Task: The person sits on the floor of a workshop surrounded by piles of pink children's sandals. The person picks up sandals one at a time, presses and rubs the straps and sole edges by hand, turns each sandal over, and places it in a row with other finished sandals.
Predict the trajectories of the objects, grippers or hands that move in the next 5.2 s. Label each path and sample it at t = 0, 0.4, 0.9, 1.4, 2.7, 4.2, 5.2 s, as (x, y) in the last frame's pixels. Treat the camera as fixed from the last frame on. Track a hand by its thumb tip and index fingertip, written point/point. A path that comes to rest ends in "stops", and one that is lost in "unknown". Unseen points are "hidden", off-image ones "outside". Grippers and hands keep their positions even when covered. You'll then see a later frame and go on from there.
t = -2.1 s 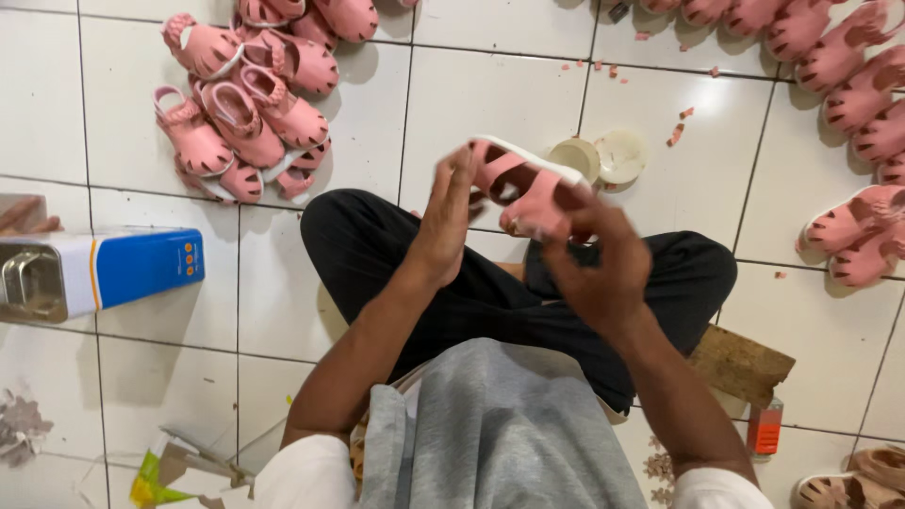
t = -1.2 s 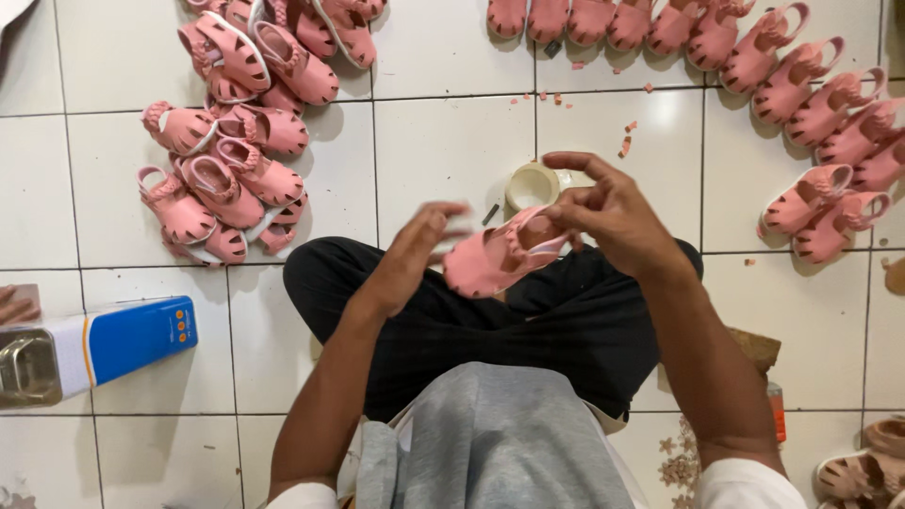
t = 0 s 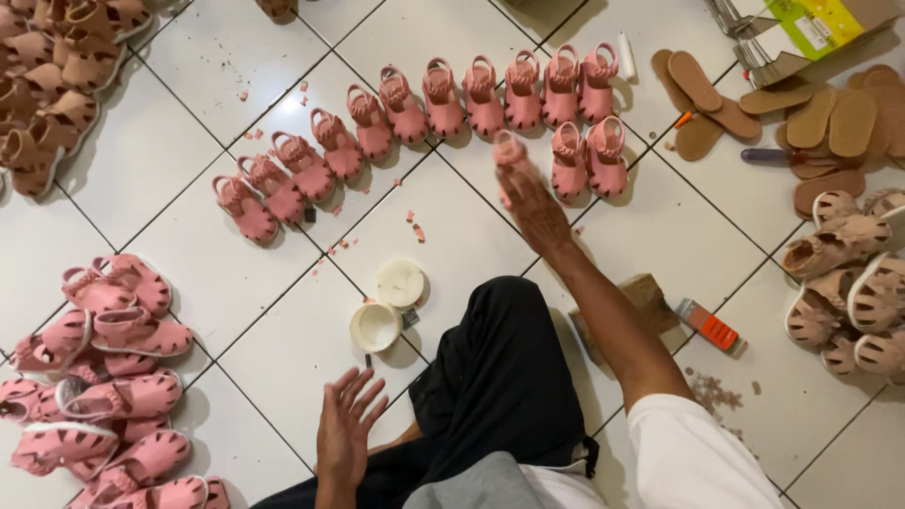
pink child's sandal: (512, 160) (525, 162) (488, 200) stops
pink child's sandal: outside outside outside outside (322, 396) (329, 443) (345, 466)
left hand: (326, 386)/(357, 369) (325, 401)/(353, 385) (273, 412)/(279, 403) outside (248, 444)/(284, 408) (303, 484)/(292, 433) outside/(311, 450)
right hand: (500, 216)/(496, 166) (505, 198)/(517, 145) (475, 217)/(471, 176) (352, 348)/(334, 317) (306, 437)/(270, 394) (338, 418)/(319, 395) (348, 494)/(309, 448)

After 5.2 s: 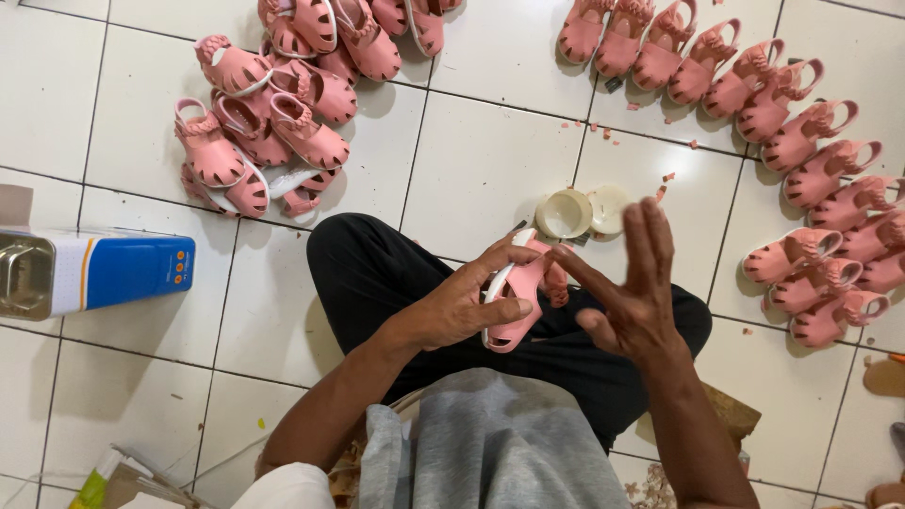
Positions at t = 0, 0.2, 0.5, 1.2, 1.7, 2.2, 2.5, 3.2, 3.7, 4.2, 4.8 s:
pink child's sandal: (518, 290) (520, 290) (523, 291) (506, 266) (506, 264) (511, 275) (514, 294) (509, 236) (466, 170) (470, 156) (473, 165)
left hand: (528, 307)/(545, 258) (531, 307)/(550, 261) (531, 306)/(550, 259) (511, 293)/(493, 203) (507, 261)/(498, 204) (507, 269)/(512, 223) (487, 243)/(518, 234) (511, 276)/(487, 194) (449, 165)/(451, 150) (447, 144)/(450, 146) (460, 162)/(451, 152)
right hand: (574, 322)/(552, 257) (577, 324)/(555, 258) (581, 318)/(557, 255) (551, 233)/(559, 225) (585, 243)/(596, 211) (527, 274)/(555, 255) (573, 244)/(591, 196) (550, 240)/(562, 201) (536, 224)/(556, 200) (537, 229)/(559, 223) (533, 270)/(529, 241)

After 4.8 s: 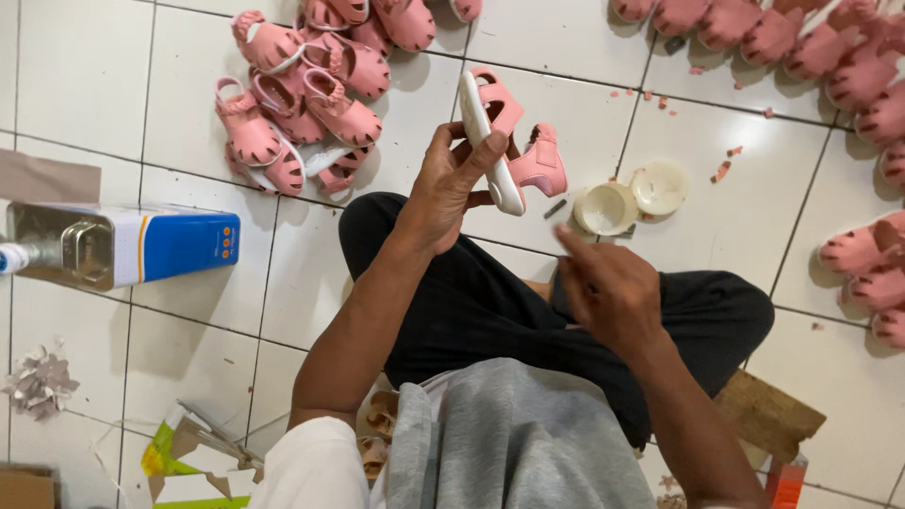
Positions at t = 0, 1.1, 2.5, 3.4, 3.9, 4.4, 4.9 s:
pink child's sandal: (508, 143) (498, 161) (514, 174) (499, 169) (504, 173) (514, 159) (529, 152)
left hand: (491, 140)/(485, 128) (481, 160)/(476, 147) (504, 174)/(493, 157) (487, 168)/(483, 153) (487, 169)/(487, 156) (496, 153)/(499, 147) (517, 148)/(511, 138)
right hand: (570, 257)/(566, 226) (552, 265)/(544, 231) (547, 247)/(537, 209) (581, 243)/(586, 217) (589, 230)/(600, 232) (603, 216)/(616, 219) (590, 257)/(589, 224)

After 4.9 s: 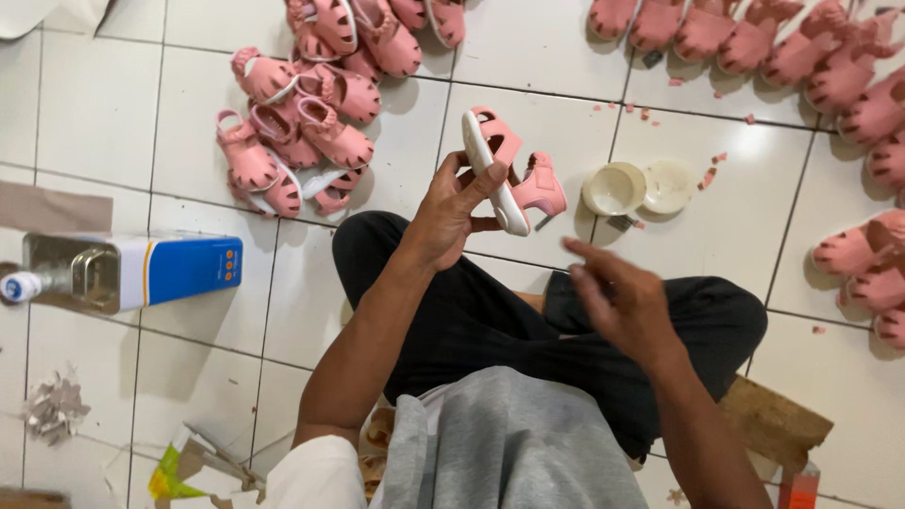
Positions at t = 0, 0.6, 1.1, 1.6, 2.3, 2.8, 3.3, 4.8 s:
pink child's sandal: (509, 170) (507, 186) (506, 240) (517, 262) (772, 204) (822, 197) (854, 207) (850, 200)
left hand: (494, 167)/(493, 156) (493, 187)/(489, 174) (491, 257)/(493, 210) (527, 245)/(529, 224) (486, 233)/(493, 244) (446, 218)/(441, 238) (491, 364)/(520, 356) unknown
right hand: (574, 269)/(571, 236) (547, 255)/(539, 224) (542, 233)/(576, 182) (528, 271)/(528, 231) (800, 197)/(816, 160) (771, 201)/(854, 160) (793, 222)/(847, 174) (781, 227)/(865, 197)

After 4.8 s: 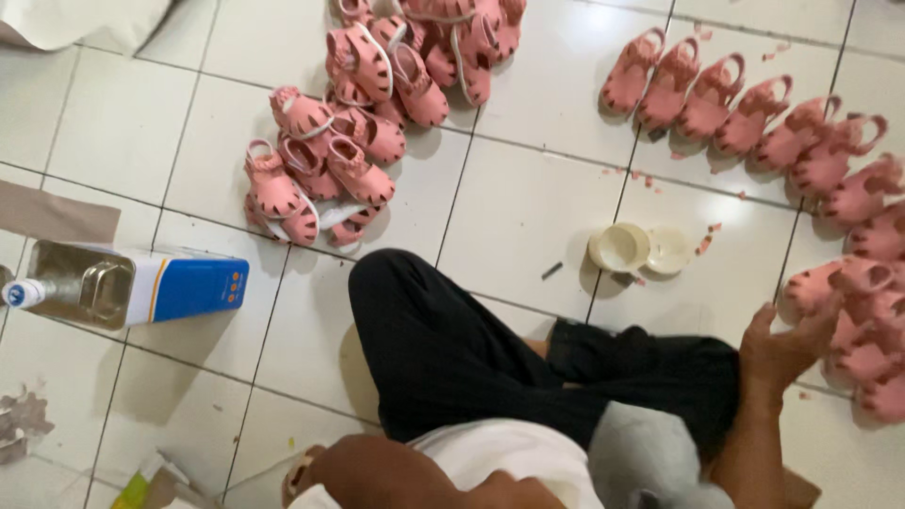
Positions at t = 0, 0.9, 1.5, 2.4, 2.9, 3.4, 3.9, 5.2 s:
pink child's sandal: (270, 180) (270, 180) (270, 180) (265, 172) (337, 176) (567, 272) (596, 275) (545, 293)
right hand: (771, 302)/(849, 282) (554, 321)/(620, 260) (685, 244)/(649, 171) (674, 269)/(706, 252) (571, 248)/(603, 207) (622, 239)/(647, 199) (651, 258)/(705, 220) (567, 295)/(631, 251)

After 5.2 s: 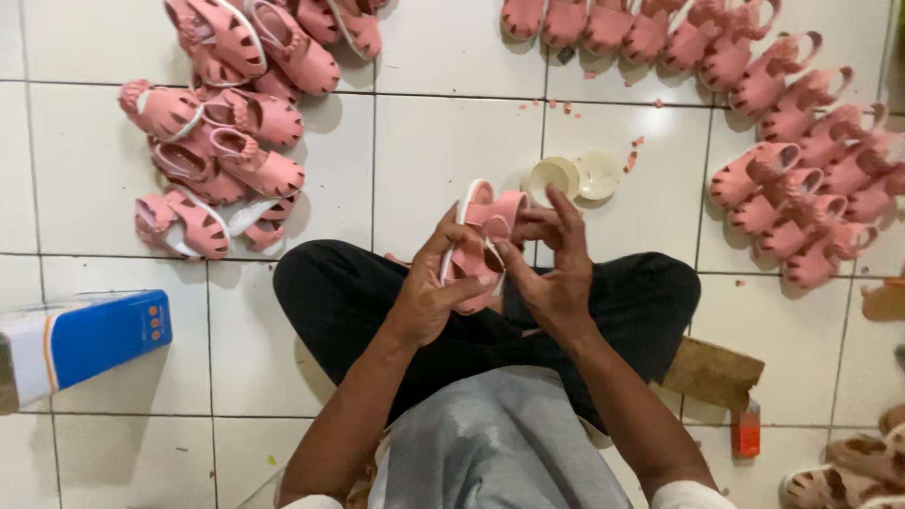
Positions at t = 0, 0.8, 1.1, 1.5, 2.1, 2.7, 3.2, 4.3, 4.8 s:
pink child's sandal: (481, 246) (449, 217) (428, 218) (427, 207) (461, 231) (461, 248) (469, 248) (469, 238) (477, 269)
small open cream-colored jar: (552, 181) (556, 185) (520, 164) (511, 162) stops
left hand: (489, 281)/(481, 244) (452, 242)/(440, 194) (436, 243)/(424, 195) (436, 232)/(426, 185) (476, 255)/(482, 198) (474, 274)/(485, 213) (476, 279)/(485, 215) (480, 238)/(460, 182) (419, 214)/(473, 208)
right hand: (502, 244)/(555, 185) (556, 203)/(605, 144) (502, 183)/(532, 127) (492, 179)/(510, 163) (543, 267)/(503, 198) (512, 281)/(491, 210) (516, 288)/(495, 218) (504, 225)/(547, 172) (534, 205)/(526, 162)

